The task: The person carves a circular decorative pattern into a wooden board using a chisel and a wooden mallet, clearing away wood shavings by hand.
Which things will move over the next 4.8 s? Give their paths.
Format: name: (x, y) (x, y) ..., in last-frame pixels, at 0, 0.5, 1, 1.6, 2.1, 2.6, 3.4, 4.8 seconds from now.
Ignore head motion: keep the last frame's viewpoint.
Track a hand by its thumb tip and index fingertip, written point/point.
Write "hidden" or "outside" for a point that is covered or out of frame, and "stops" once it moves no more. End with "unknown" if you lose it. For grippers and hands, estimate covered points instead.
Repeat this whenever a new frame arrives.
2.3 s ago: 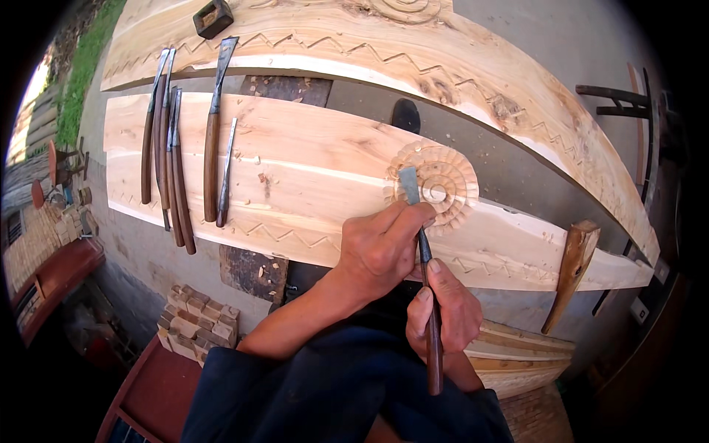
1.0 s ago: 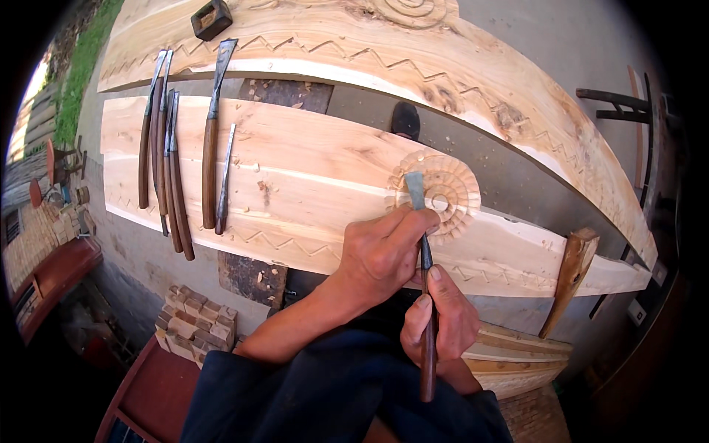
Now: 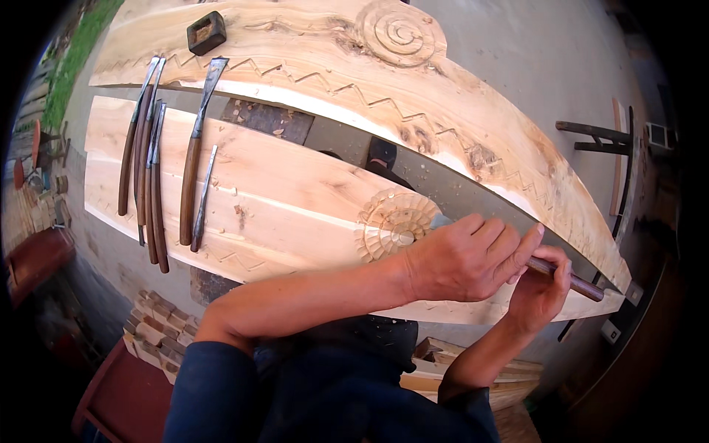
flat chisel with dark wooden handle: (517, 258) (506, 220) (507, 214) (502, 206) (502, 207) (495, 203) (499, 206) (492, 202)
left hand: (512, 257)/(536, 222) (507, 228)/(529, 183) (507, 221)/(527, 173) (502, 211)/(519, 171) (508, 215)/(523, 171) (503, 206)/(510, 165) (505, 209)/(517, 168) (496, 203)/(505, 163)
right hand: (567, 266)/(532, 250) (556, 205)/(527, 205) (546, 197)/(521, 202) (539, 188)/(517, 196) (540, 193)/(517, 199) (531, 184)/(511, 191) (537, 192)/(516, 195) (529, 184)/(510, 188)

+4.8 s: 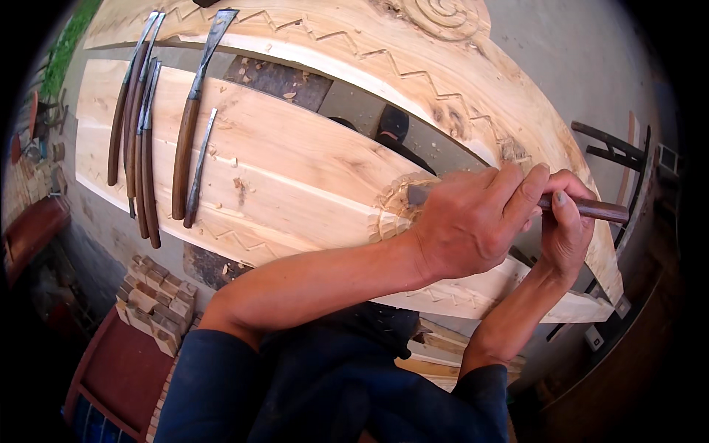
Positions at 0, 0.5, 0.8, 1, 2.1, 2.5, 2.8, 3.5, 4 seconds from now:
flat chisel with dark wooden handle: (517, 202) (512, 195) (529, 233) (544, 284) (306, 247) (303, 250) (301, 246) (301, 252) (312, 237)
left hand: (521, 203)/(539, 164) (517, 198)/(532, 157) (533, 240)/(560, 194) (540, 295)/(572, 239) (306, 318)/(324, 226) (310, 319)/(325, 255) (316, 327)/(315, 238) (322, 328)/(309, 244) (305, 311)/(317, 228)
right hand: (557, 190)/(536, 189) (546, 181)/(527, 183) (552, 251)/(547, 227) (574, 307)/(565, 272) (272, 277)/(298, 258) (269, 286)/(297, 258) (265, 280)/(297, 250) (271, 280)/(299, 260) (279, 268)/(308, 250)

